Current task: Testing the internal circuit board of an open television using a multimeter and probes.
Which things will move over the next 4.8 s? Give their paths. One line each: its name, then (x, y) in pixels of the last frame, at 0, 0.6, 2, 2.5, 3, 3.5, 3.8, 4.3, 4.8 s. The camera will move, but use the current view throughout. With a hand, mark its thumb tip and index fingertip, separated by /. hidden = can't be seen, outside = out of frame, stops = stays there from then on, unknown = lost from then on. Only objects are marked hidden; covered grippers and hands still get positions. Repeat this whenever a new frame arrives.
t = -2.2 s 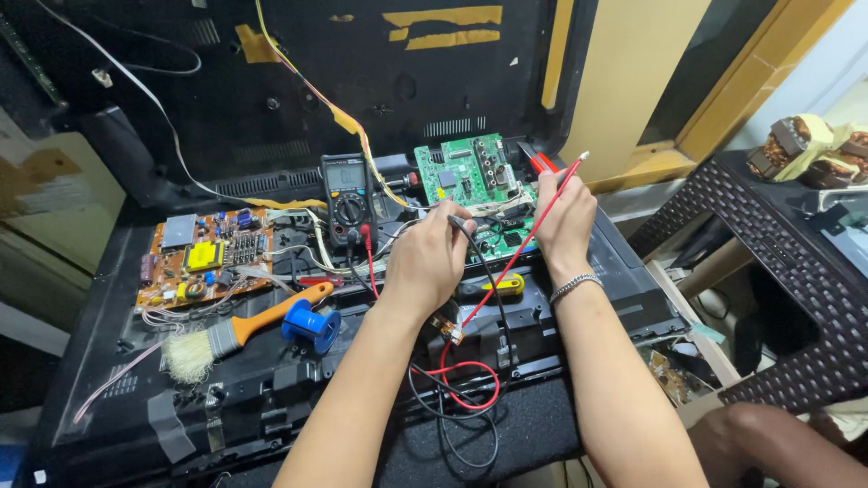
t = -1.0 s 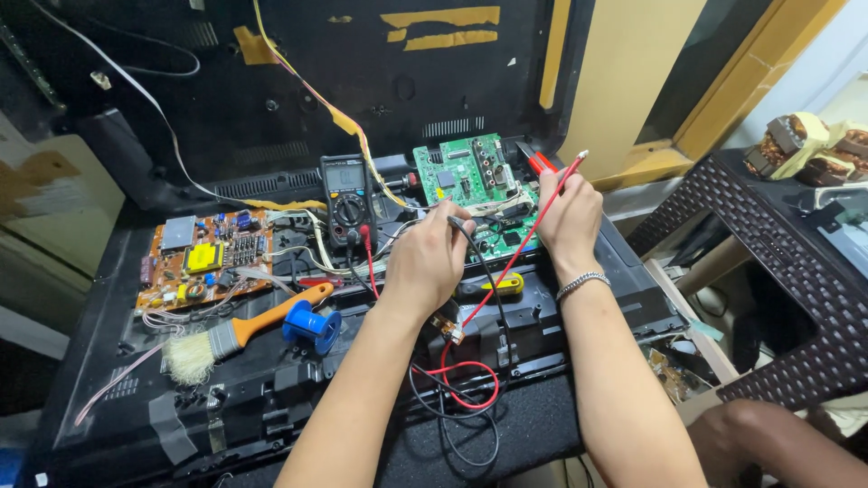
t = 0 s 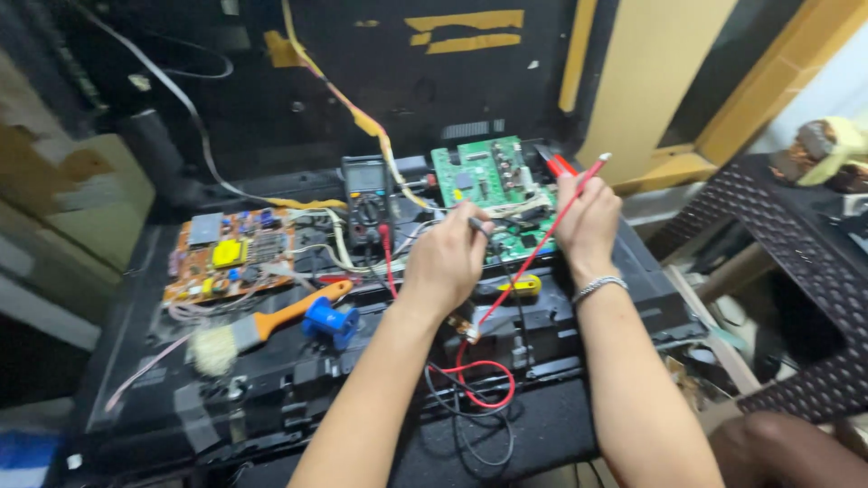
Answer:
red multimeter probe: (585, 178) (491, 207) (432, 195) (442, 197) (442, 203) (453, 207) (464, 223) (475, 235) (480, 233)
black multimeter probe: (476, 224) (478, 226) (412, 201) (423, 203) (426, 206) (441, 215) (453, 236) (467, 246) (470, 243)
red utility knife: (557, 165) (557, 165) (665, 164) (693, 157) (670, 160) (635, 194) (662, 190) (646, 186) (642, 198)
left hand: (488, 229)/(484, 225) (491, 229)/(494, 187) (450, 191)/(447, 187) (455, 193)/(448, 190) (455, 196)/(451, 195) (463, 204)/(451, 198) (477, 218)/(462, 212) (491, 228)/(475, 224) (493, 225)/(479, 223)
right hand: (568, 176)/(568, 196) (494, 227)/(487, 215) (627, 163)/(640, 156) (590, 158)/(595, 149) (572, 165)/(550, 169) (525, 205)/(534, 201) (554, 180)/(548, 192) (560, 189)/(567, 178) (568, 212)/(570, 203)

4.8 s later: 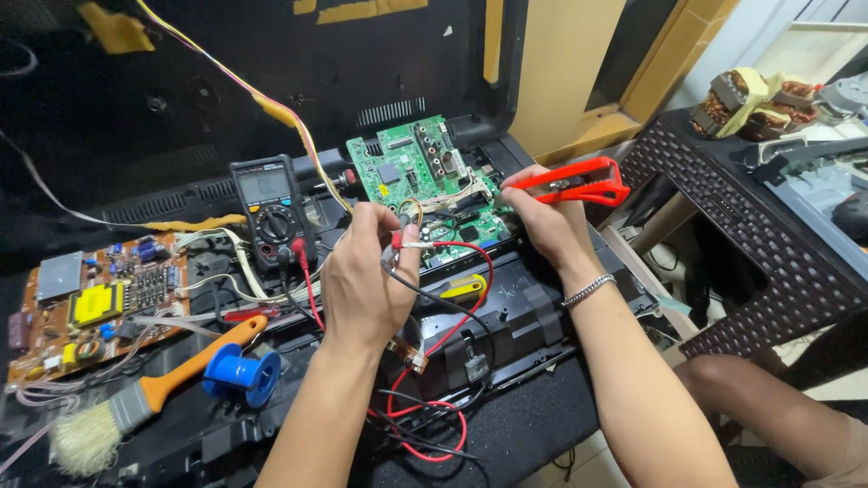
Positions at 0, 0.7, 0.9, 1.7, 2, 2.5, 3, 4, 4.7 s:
red utility knife: (570, 183) (571, 181) (566, 183) (566, 190) (562, 191) (563, 190) (564, 189) (562, 191) (552, 202)

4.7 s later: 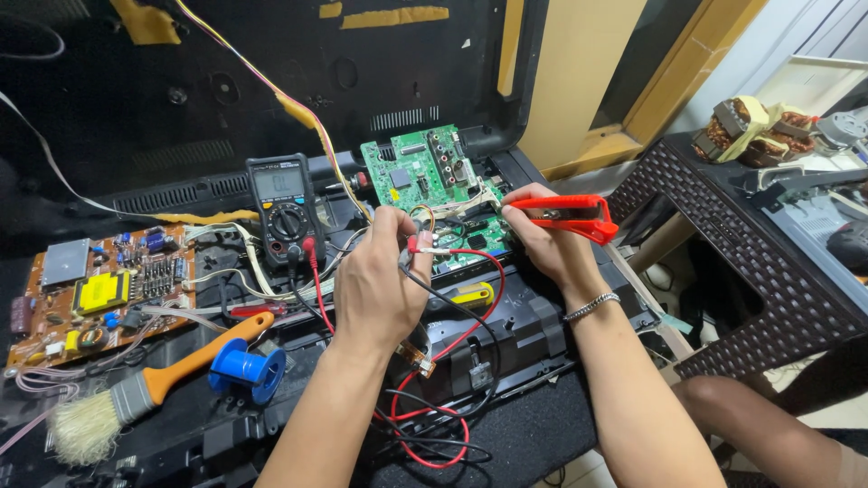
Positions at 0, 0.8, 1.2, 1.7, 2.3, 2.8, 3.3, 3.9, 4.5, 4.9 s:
red utility knife: (564, 214) (567, 211) (570, 208) (576, 205) (598, 217) (586, 392) (629, 408) (614, 406) (625, 403) (634, 387)
right hand: (503, 215)/(500, 208) (502, 218)/(499, 210) (508, 215)/(504, 207) (513, 213)/(510, 205) (530, 190)/(529, 185) (529, 343)/(529, 315) (566, 357)/(563, 330) (566, 355)/(549, 327) (554, 360)/(545, 337) (550, 354)/(553, 332)

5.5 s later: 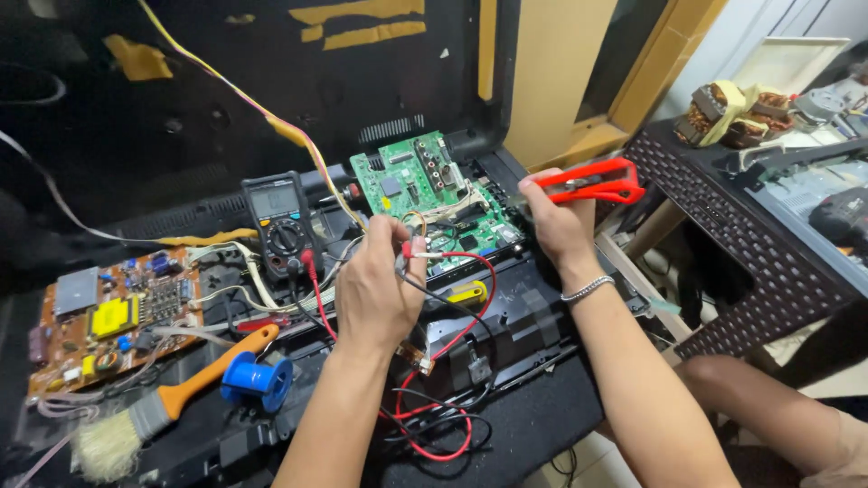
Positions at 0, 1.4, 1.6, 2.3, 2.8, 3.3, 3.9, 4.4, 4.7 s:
red multimeter probe: (407, 249) (407, 251) (408, 251) (408, 250) (408, 250) (408, 249) (408, 251) (379, 254) (347, 254)
black multimeter probe: (400, 263) (400, 265) (401, 265) (400, 264) (400, 264) (401, 263) (401, 265) (371, 273) (346, 274)
red utility knife: (587, 183) (572, 191) (572, 192) (564, 189) (568, 188) (567, 189) (559, 195) (592, 222) (606, 150)
left hand: (420, 242)/(406, 241) (422, 244)/(407, 242) (422, 244)/(406, 242) (419, 244)/(407, 243) (419, 245)/(406, 243) (419, 244)/(407, 243) (420, 245)/(405, 243) (393, 233)/(387, 240) (368, 228)/(361, 234)
right hand: (519, 191)/(521, 191) (513, 195)/(515, 193) (511, 196)/(514, 194) (512, 201)/(515, 202) (512, 202)/(514, 200) (510, 202)/(514, 202) (506, 208)/(506, 208) (540, 182)/(528, 180) (555, 171)/(554, 184)

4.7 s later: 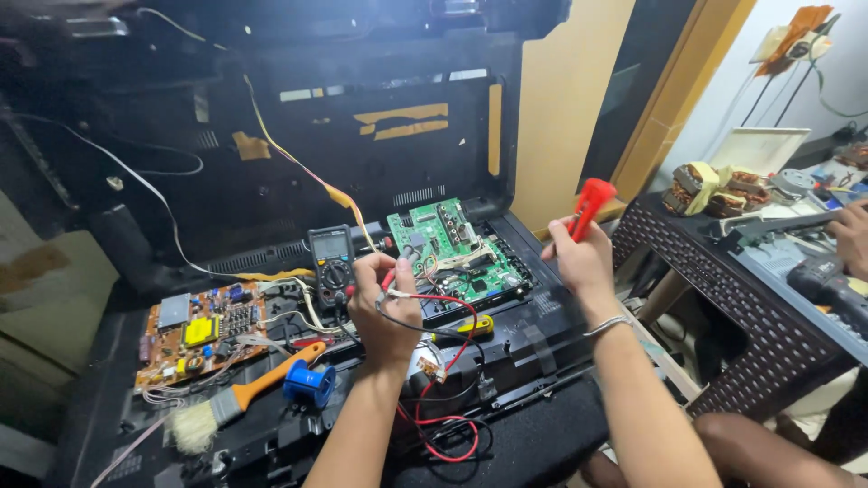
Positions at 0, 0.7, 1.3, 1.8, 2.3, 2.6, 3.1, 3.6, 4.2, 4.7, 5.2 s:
red multimeter probe: (385, 282) (388, 273) (407, 276) (522, 210) (572, 209) (566, 227) (563, 218) (557, 241) (556, 243) (550, 244) (543, 244)
black multimeter probe: (384, 297) (378, 288) (394, 291) (396, 293) (398, 289) (398, 289) (400, 289) (414, 289) (474, 251) (478, 261) (476, 263)
red utility knife: (587, 210) (537, 227) (502, 238) stops
left hand: (402, 262)/(396, 267) (408, 259)/(401, 265) (424, 266)/(415, 261) (423, 263)/(420, 264) (422, 262)/(420, 267) (422, 261)/(421, 267) (423, 265)/(420, 267) (440, 272)/(436, 260) (488, 253)/(485, 239) (494, 260)/(490, 253) (493, 263)/(492, 259)
right hand: (549, 226)/(549, 237) (470, 238)/(446, 210) (437, 265)/(428, 263) (529, 207)/(525, 218) (569, 196)/(540, 216) (588, 203)/(563, 221) (549, 208)/(541, 219) (542, 237)/(537, 242) (541, 238)/(537, 249) (534, 243)/(531, 252) (521, 250)/(522, 258)

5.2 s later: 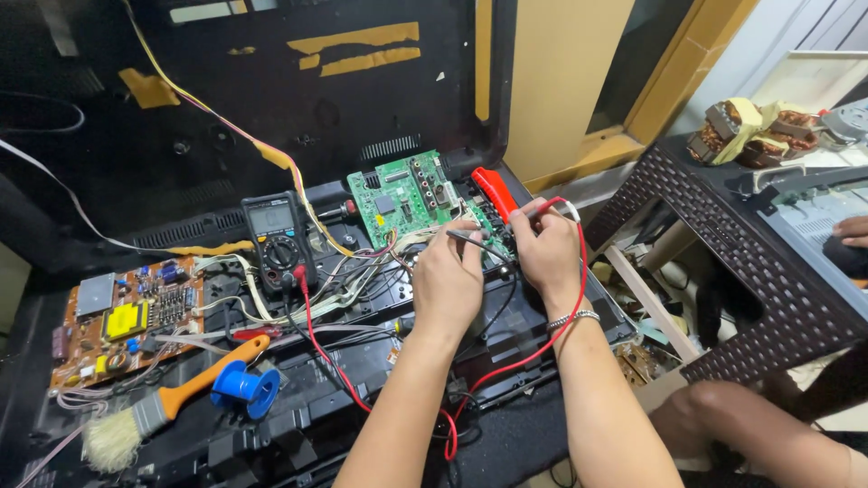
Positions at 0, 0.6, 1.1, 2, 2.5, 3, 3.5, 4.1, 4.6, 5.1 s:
red multimeter probe: (541, 209) (536, 210) (531, 210) (546, 208) (532, 205) (521, 203) (538, 197) stops
black multimeter probe: (456, 235) (462, 237) (462, 234) (472, 236) (458, 229) (465, 227) (471, 226) stops
left hand: (476, 236)/(476, 229) (476, 239)/(476, 231) (474, 239)/(474, 231) (478, 246)/(476, 236) (460, 243)/(465, 245) (474, 235)/(474, 238) (480, 233)/(480, 225) stops
right hand: (514, 216)/(515, 225) (514, 217)/(512, 226) (514, 216)/(509, 225) (536, 204)/(539, 229) unknown

